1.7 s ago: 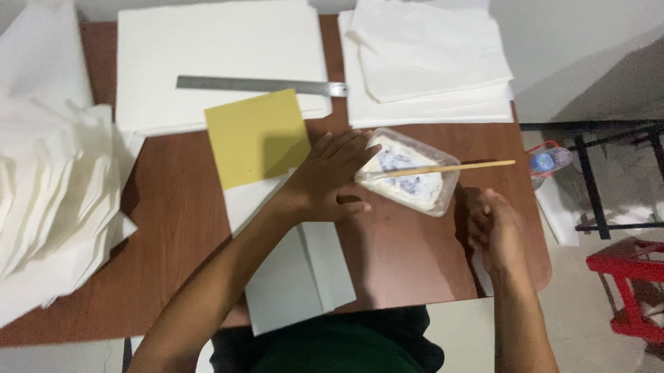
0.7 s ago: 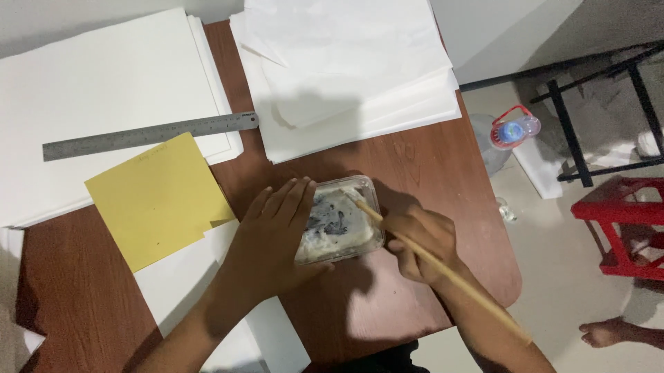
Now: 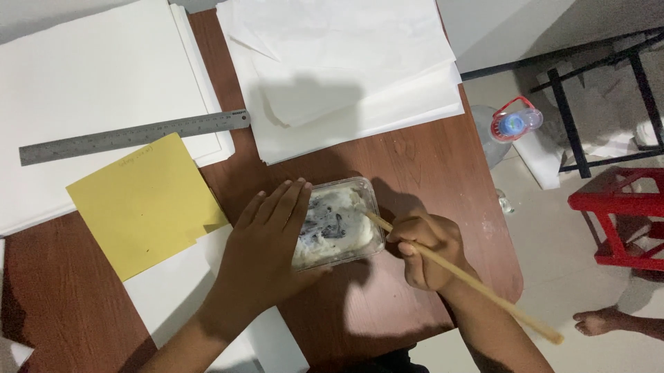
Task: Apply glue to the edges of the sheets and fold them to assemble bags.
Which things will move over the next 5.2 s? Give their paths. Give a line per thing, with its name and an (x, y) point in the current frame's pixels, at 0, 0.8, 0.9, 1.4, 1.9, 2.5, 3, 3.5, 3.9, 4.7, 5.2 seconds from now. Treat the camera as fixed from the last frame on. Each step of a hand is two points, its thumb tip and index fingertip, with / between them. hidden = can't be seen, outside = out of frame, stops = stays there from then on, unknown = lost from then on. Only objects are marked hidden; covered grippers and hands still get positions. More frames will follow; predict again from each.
long wooden glue brush: (459, 273) (484, 183) (478, 178) (472, 195) outside (301, 275) (305, 309) (317, 347) (233, 233) (304, 361) (233, 234)
left hand: (330, 271)/(310, 187) (333, 265)/(319, 187) (330, 266)/(320, 190) (187, 293)/(184, 267) (227, 336)/(194, 294) (223, 337)/(194, 296) (223, 336)/(193, 295) (223, 338)/(190, 296) (223, 336)/(192, 295) (212, 320)/(195, 278) (213, 320)/(194, 277)
right hand: (406, 242)/(394, 239) (452, 194)/(424, 207) (453, 185)/(426, 202) (453, 194)/(439, 200) (232, 361)/(249, 351) (261, 305)/(282, 318) (232, 302)/(254, 291) (292, 333)/(297, 345) (192, 266)/(223, 276) (250, 352)/(259, 338) (193, 267)/(215, 272)

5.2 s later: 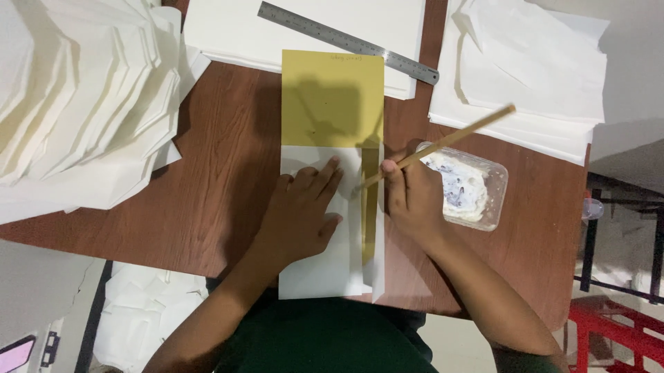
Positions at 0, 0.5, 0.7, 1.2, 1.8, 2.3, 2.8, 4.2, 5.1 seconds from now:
long wooden glue brush: (432, 148) (397, 256) (422, 280) (574, 217) (559, 187) (547, 154) (555, 157) (429, 153) (417, 184)
clear plastic glue tub: (458, 186) (458, 186) (458, 186) (458, 186) (441, 193) (448, 190) (457, 192) (440, 184) (440, 184)
left hand: (340, 216)/(342, 173) (339, 219)/(341, 176) (338, 220)/(340, 176) (376, 193)/(380, 159) (415, 229)/(432, 150) (419, 227)/(434, 148) (412, 227)/(435, 149) (324, 212)/(325, 175) (326, 212)/(326, 174)
right hand: (388, 157)/(386, 173) (369, 221)/(382, 226) (380, 242)/(377, 240) (535, 183)/(513, 198) (503, 169)/(485, 180) (507, 161)/(483, 176) (541, 155)/(509, 166) (379, 167)/(379, 178) (374, 162)/(373, 165)

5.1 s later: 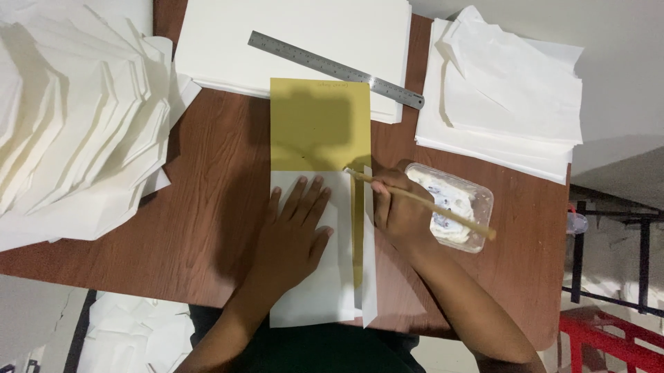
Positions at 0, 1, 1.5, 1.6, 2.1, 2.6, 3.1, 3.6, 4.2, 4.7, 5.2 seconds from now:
long wooden glue brush: (418, 201) (399, 345) (424, 325) (417, 315) (471, 304) (431, 324) (433, 340) (451, 287) (456, 246) (425, 350) (431, 359)
left hand: (331, 228)/(330, 192) (333, 254)/(343, 221) (334, 259)/(339, 215) (334, 259)/(339, 215) (338, 259)/(342, 219) (335, 258)/(341, 219) (340, 263)/(342, 214) (341, 264)/(344, 217) (343, 262)/(343, 214) (343, 266)/(343, 214) (342, 260)/(344, 215)
right hand: (377, 180)/(375, 183) (373, 338)/(382, 325) (388, 297)/(388, 296) (378, 274)/(376, 272) (400, 281)/(391, 284) (380, 298)/(380, 302) (383, 310)/(380, 309) (399, 252)/(388, 258) (402, 246)/(395, 258) (385, 316)/(382, 311) (390, 327)/(385, 322)

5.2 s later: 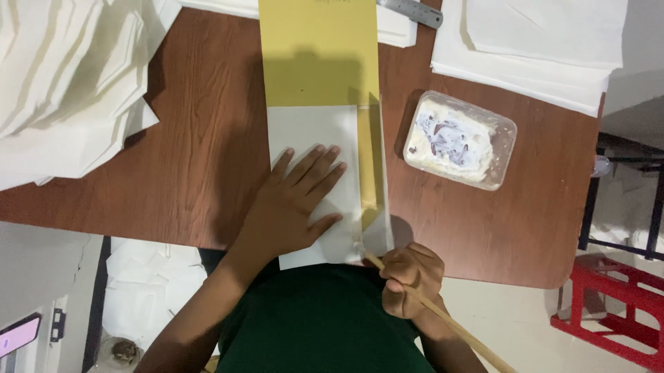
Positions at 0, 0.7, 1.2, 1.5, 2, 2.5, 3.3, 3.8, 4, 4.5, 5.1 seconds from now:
long wooden glue brush: (438, 313) (427, 266) (440, 310) (417, 319) (428, 314) (503, 312) (572, 262) (538, 228) (552, 214) (554, 195) (470, 306)
clear plastic glue tub: (460, 140) (460, 140) (460, 140) (460, 140) (460, 140) (460, 140) (460, 140) (465, 149) (466, 148) (465, 150) (436, 155)
left hand: (343, 215)/(345, 166) (343, 214)/(346, 164) (344, 214)/(346, 164) (343, 213)/(346, 164) (344, 214)/(346, 163) (341, 213)/(344, 166) (392, 222)/(405, 189) (419, 185)/(458, 107) (422, 181)/(456, 106) (415, 186)/(458, 110) (325, 190)/(320, 152)
right hand: (394, 282)/(389, 277) (379, 254)/(378, 264) (409, 288)/(407, 288) (386, 289)/(394, 293) (408, 289)/(413, 303) (438, 282)/(435, 287) (551, 210)/(548, 208) (520, 177)/(507, 179) (525, 174)/(506, 176) (549, 178)/(522, 177) (475, 312)/(459, 298)

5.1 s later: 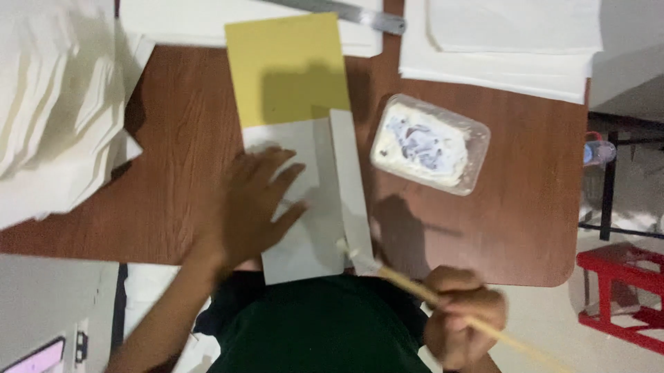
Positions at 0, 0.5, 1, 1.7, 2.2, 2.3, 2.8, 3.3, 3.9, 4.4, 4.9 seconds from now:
long wooden glue brush: (456, 311) (376, 336) (389, 328) (446, 290) (431, 267) (422, 240) (415, 200) (418, 174) stops
clear plastic glue tub: (431, 144) (431, 144) (431, 144) (431, 144) (431, 144) (431, 144) (431, 144) (431, 144) (386, 160) (396, 150) (396, 150)
folded white paper sheet: (308, 197) (308, 197) (308, 197) (308, 197) (308, 197) (308, 197) (308, 197) (276, 230) (268, 231) stops
yellow card template: (287, 68) (287, 68) (287, 68) (287, 68) (287, 68) (287, 68) (287, 68) (252, 96) (246, 99) (235, 97) (235, 97)
left hand: (310, 205)/(303, 169) (310, 232)/(298, 184) (310, 231)/(298, 183) (320, 266)/(313, 232) (343, 218)/(344, 208) (335, 195)/(346, 172) (355, 172)/(366, 138) (268, 230)/(264, 185) (257, 232)/(256, 187) (263, 235)/(260, 185) (267, 232)/(260, 177)
right hand: (456, 317)/(443, 304) (356, 308)/(354, 310) (366, 309)/(364, 302) (404, 276)/(400, 272) (448, 279)/(433, 261) (479, 278)/(469, 271) (476, 258)/(486, 260) (354, 251)/(351, 226) (308, 202)/(297, 167) (302, 179)/(294, 147) (301, 184)/(288, 155)

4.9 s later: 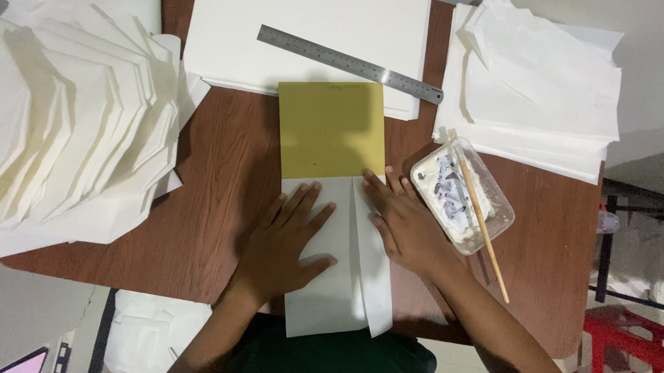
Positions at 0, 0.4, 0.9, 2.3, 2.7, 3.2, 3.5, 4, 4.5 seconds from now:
yellow card template: (332, 130) (332, 130) (332, 130) (349, 140) (348, 141) (344, 153) stops
left hand: (334, 259)/(333, 204) (334, 260)/(334, 206) (334, 258)/(332, 202) (328, 316)/(347, 289) (316, 307)/(342, 283) (329, 305)/(344, 260) (338, 307)/(337, 284) (343, 277)/(335, 270) (338, 261)/(336, 254)
right hand: (373, 216)/(361, 186) (366, 223)/(354, 191) (346, 298)/(347, 222) (411, 289)/(401, 281) (410, 292)/(399, 282) (373, 292)/(376, 284) (375, 287)/(374, 282) (354, 283)/(362, 273) (357, 277)/(362, 275)

